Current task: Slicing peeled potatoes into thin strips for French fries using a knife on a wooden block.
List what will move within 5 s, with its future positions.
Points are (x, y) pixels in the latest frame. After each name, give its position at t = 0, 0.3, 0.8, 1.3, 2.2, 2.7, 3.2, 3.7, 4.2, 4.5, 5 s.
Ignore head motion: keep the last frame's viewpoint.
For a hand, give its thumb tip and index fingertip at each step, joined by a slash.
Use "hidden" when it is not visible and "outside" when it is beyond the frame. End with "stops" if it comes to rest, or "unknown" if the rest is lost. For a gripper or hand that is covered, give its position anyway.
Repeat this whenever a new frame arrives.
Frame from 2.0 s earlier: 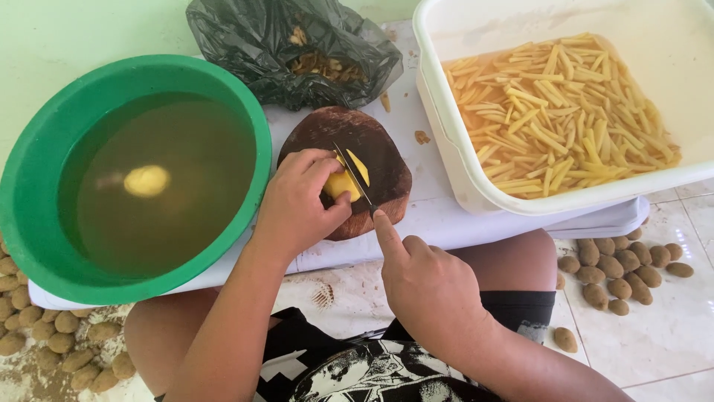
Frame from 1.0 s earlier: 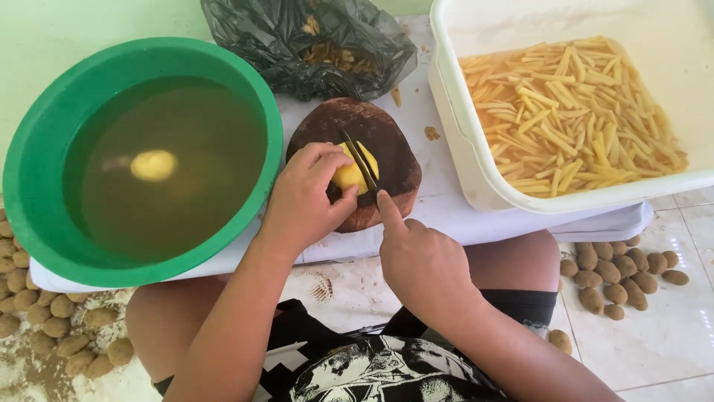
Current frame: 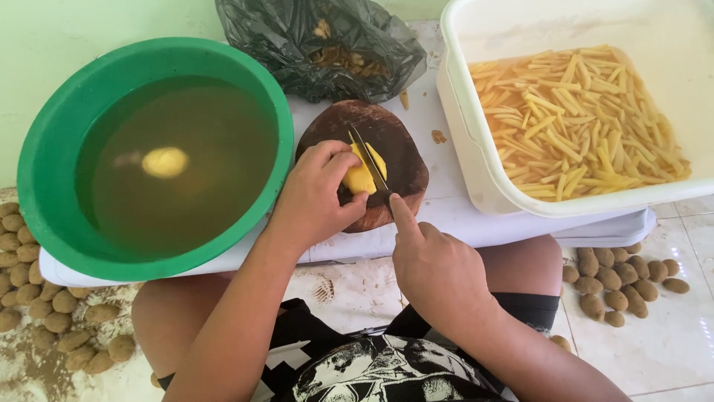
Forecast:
black-handled kitchen knife: (374, 170) (374, 176) (376, 180) (376, 184) (373, 183) (378, 190) (376, 178) (372, 178) (370, 181) stops
right hand: (412, 240)/(399, 200) (415, 246)/(399, 206) (412, 257)/(399, 213) (416, 260)/(400, 216) (415, 256)/(388, 209) (419, 263)/(404, 220) (413, 246)/(400, 204) (411, 259)/(395, 211) (409, 258)/(392, 212) (408, 259)/(389, 212) (394, 250)/(378, 207)

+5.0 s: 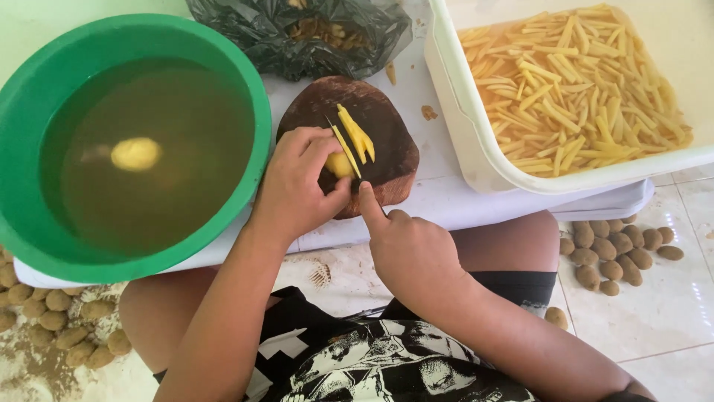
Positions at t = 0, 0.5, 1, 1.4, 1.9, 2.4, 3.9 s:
black-handled kitchen knife: (353, 165) (364, 183) (354, 156) (351, 157) (353, 155) (349, 158) (371, 170)
right hand: (387, 235)/(367, 191) (408, 253)/(388, 208) (398, 229)/(380, 183) (397, 236)/(379, 188) (395, 237)/(376, 187) (392, 241)/(373, 191) (407, 238)/(396, 189)

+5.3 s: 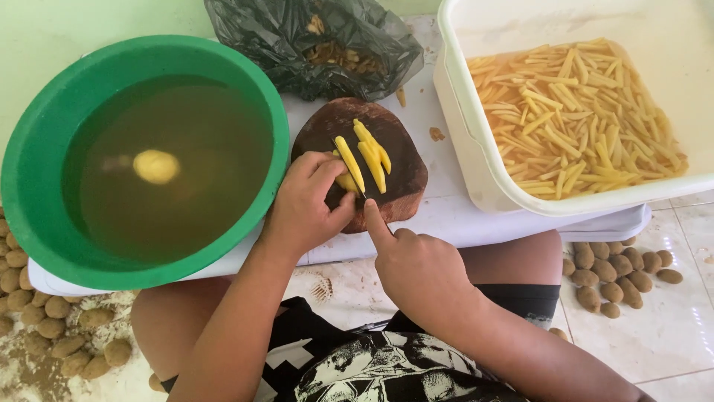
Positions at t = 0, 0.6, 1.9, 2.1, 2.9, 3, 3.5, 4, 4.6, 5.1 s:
black-handled kitchen knife: (360, 189) (378, 189) (356, 182) (355, 183) (368, 198) (369, 200) (375, 179) (395, 165) (425, 169) (389, 190)
peeled potato piece: (346, 176) (345, 177) (345, 177) (344, 177) (345, 174) (345, 175) (348, 172) (374, 166) (374, 153) (349, 180)
left hand: (346, 191)/(347, 173) (347, 192)/(344, 174) (343, 190)/(342, 170) (342, 189)/(341, 171) (350, 186)/(344, 173) (350, 187)/(345, 171) (361, 187)/(345, 149) (359, 156)/(367, 152) (356, 150)/(374, 126) (358, 195)/(346, 172)
right hand: (398, 254)/(372, 206) (411, 254)/(401, 206) (402, 265)/(380, 212) (401, 265)/(378, 212) (397, 262)/(388, 215) (402, 265)/(389, 218) (409, 243)/(398, 197) (443, 224)/(418, 189) (454, 224)/(445, 181) (424, 245)/(412, 201)

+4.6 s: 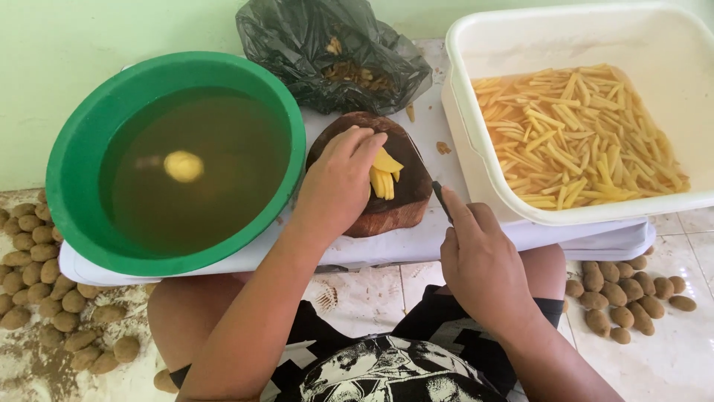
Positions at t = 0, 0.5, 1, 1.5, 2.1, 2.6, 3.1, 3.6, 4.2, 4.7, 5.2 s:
black-handled kitchen knife: (431, 179) (396, 197) (375, 190) (369, 195) (367, 197) (371, 201) (364, 202) (358, 199) (381, 210) (359, 203) (355, 206)
peeled potato piece: (383, 162) (358, 187) (355, 188) (354, 188) (355, 187) (353, 186) (347, 187) (344, 187) (341, 187) stops
left hand: (366, 159)/(384, 137) (366, 201)/(356, 179) (359, 202)/(350, 178) (357, 203)/(348, 180) (356, 203)/(349, 181) (356, 204)/(347, 173) (352, 205)/(344, 185) (348, 202)/(345, 188) (347, 203)/(336, 188) (342, 208)/(334, 191) (340, 203)/(337, 190)
right hand: (456, 232)/(448, 190) (427, 251)/(417, 208) (409, 250)/(397, 211) (405, 257)/(393, 219) (413, 263)/(390, 223) (405, 260)/(396, 221) (396, 261)/(387, 221) (401, 269)/(383, 226) (418, 264)/(400, 223) (396, 261)/(386, 223) (392, 265)/(380, 223)

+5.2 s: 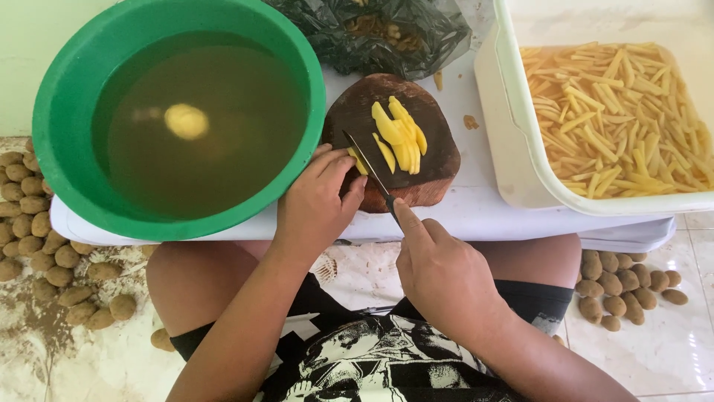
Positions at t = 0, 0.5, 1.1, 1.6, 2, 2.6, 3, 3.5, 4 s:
black-handled kitchen knife: (376, 181) (374, 186) (394, 185) (405, 186) (419, 173) (441, 161) (442, 162) (444, 163) (452, 165)
peeled potato piece: (357, 162) (357, 161) (361, 158) (385, 170) (379, 167) (392, 164) (393, 166) (394, 159) (396, 147)
left hand: (360, 177)/(357, 162) (359, 175)/(358, 164) (358, 171)/(361, 161) (358, 163)/(376, 156) (361, 164)/(366, 164) (386, 164)/(384, 165) (375, 158)/(382, 169) (370, 148)/(383, 155) (377, 141)/(384, 145)
right hand: (411, 246)/(402, 202) (409, 255)/(394, 212) (433, 237)/(417, 199) (473, 239)/(429, 209) (479, 233)/(447, 195) (491, 226)/(477, 188) (495, 227)/(479, 190) (488, 226)/(478, 187) (492, 228)/(486, 187)

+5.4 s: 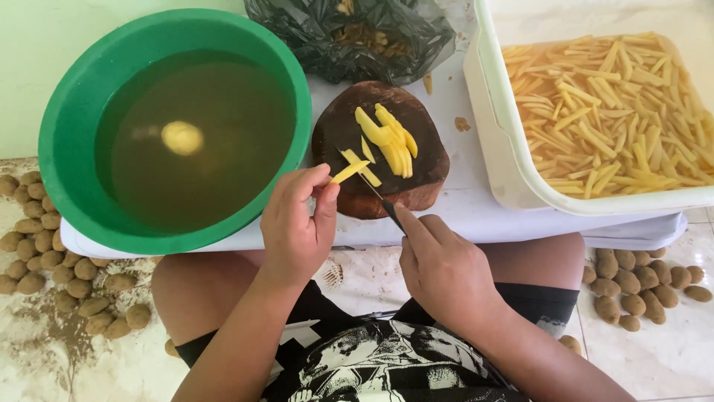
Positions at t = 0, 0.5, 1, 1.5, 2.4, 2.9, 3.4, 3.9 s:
black-handled kitchen knife: (377, 194) (398, 185) (392, 192) (379, 187) (407, 191) (450, 170) (449, 190) (458, 239)
peeled potato piece: (349, 172) (367, 162) (361, 169) (363, 172) (373, 163) (380, 165) (383, 171) (383, 175)
left hand: (331, 185)/(325, 165) (343, 167)/(355, 158) (345, 163)/(353, 151) (353, 170)/(354, 169) (360, 175)/(366, 155) (346, 170)/(372, 159) (361, 170)/(368, 168) (360, 167)/(369, 170)
right hand: (412, 238)/(402, 211) (432, 227)/(424, 196) (429, 245)/(422, 204) (424, 241)/(405, 209) (476, 237)/(437, 212) (508, 232)/(491, 202) (500, 251)/(489, 221) (503, 293)/(498, 264)

